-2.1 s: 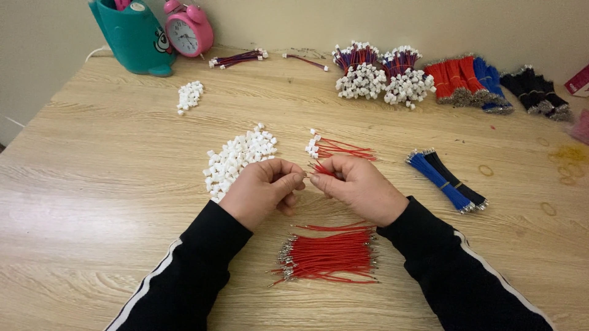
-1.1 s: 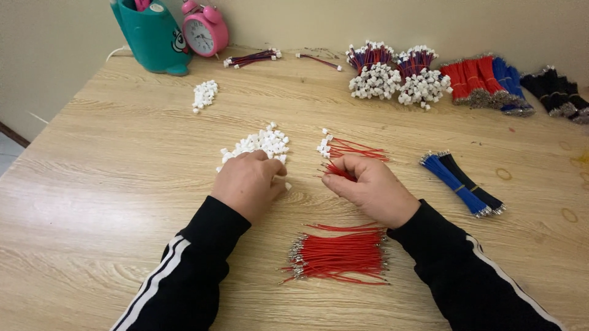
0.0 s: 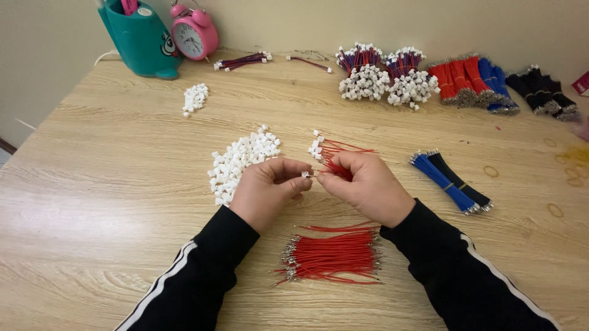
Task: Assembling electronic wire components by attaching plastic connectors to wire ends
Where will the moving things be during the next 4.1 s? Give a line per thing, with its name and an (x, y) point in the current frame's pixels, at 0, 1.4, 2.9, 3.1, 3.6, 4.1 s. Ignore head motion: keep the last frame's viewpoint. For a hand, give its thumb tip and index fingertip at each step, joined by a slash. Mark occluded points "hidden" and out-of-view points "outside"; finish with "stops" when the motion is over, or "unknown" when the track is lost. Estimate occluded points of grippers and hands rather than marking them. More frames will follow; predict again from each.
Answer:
bunch of red wires: (337, 170) (335, 158) (329, 175) (328, 173) (334, 168) (333, 170)
left hand: (311, 184)/(308, 168) (267, 167)/(271, 151) (312, 178)/(313, 175) (308, 176)/(309, 175) (296, 162)/(300, 165) (299, 166)/(308, 167)
right hand: (322, 179)/(321, 177) (334, 163)/(331, 164) (315, 180)/(318, 188) (314, 180)/(317, 187) (322, 177)/(320, 177) (322, 179)/(319, 179)

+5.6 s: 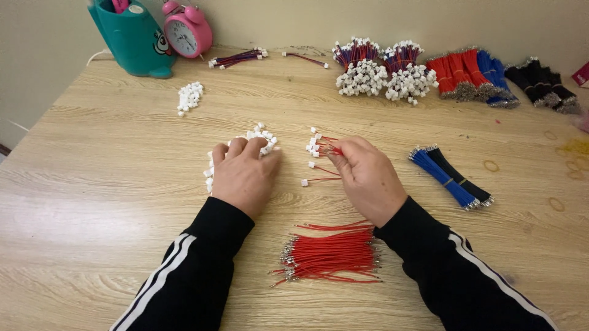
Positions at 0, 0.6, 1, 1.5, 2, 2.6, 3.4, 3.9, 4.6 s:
bunch of red wires: (334, 152) (327, 165) (327, 166) (333, 167) (332, 169) (332, 170) (327, 173) (335, 151) (325, 162)
white plastic connector: hidden hidden hidden (304, 172) (306, 173) (305, 173) (311, 173) (317, 170) hidden
left hand: (272, 168)/(275, 162) (306, 178)/(309, 167) (307, 175)/(309, 172) (299, 166)/(306, 165) (301, 167)/(307, 165) (298, 167)/(304, 164) (305, 172)/(310, 170) (275, 148)/(277, 141) (307, 168)/(307, 156)
right hand: (329, 153)/(325, 156) (320, 172)/(318, 178) (318, 171)/(316, 177) (320, 176)/(319, 177) (321, 177)/(322, 181) (320, 179)/(323, 180) (317, 180)/(318, 181) (334, 158)/(340, 167) (321, 167)/(321, 170)

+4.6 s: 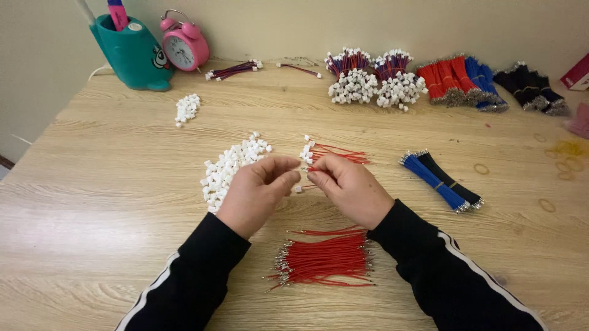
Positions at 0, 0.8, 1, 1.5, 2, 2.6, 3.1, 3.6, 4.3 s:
bunch of red wires: (316, 169) (316, 170) (320, 170) (324, 171) (321, 172) (318, 174) (328, 156) (320, 156) (314, 170)
left hand: (298, 175)/(299, 164) (296, 176)/(299, 173) (297, 176)/(300, 170) (293, 177)/(297, 167) (298, 181)/(300, 169) (296, 174)/(299, 165) (261, 131)/(253, 126) (275, 140)/(276, 132) (297, 176)/(300, 175)
right hand: (312, 174)/(313, 177) (309, 177)/(308, 176) (312, 177)/(309, 177) (315, 179)/(314, 182) (310, 181)/(315, 185) (312, 180)/(311, 183) (323, 156)/(321, 161) (320, 160)/(315, 164) (309, 178)/(307, 174)

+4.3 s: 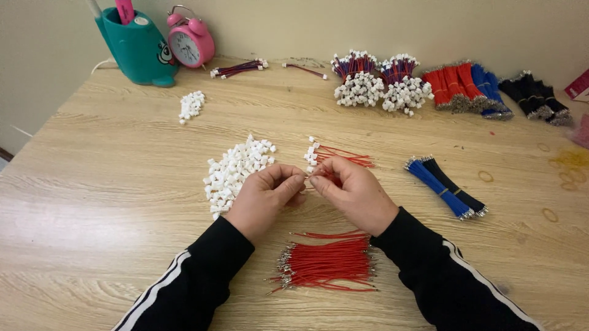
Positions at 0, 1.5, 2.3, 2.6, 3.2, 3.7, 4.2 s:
bunch of red wires: (320, 172) (324, 177) (321, 180) (328, 166) (330, 157) (325, 168) (326, 171)
left hand: (302, 177)/(305, 177) (307, 185)/(303, 171) (312, 188)/(309, 176) (272, 154)/(279, 141) (280, 149)/(276, 144) (301, 178)/(308, 174) (297, 176)/(306, 173)
right hand: (315, 180)/(313, 176) (319, 184)/(319, 185) (319, 188)/(318, 189) (327, 172)/(326, 179) (330, 161)/(330, 166) (323, 174)/(323, 177) (321, 178)/(318, 179)

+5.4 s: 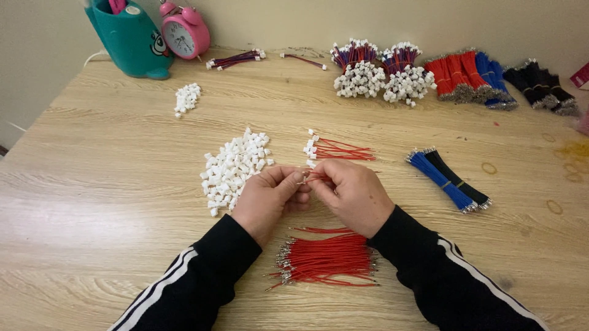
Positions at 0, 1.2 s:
bunch of red wires: (317, 176) (315, 164)
right hand: (312, 182)/(313, 180) (318, 166)/(315, 169)

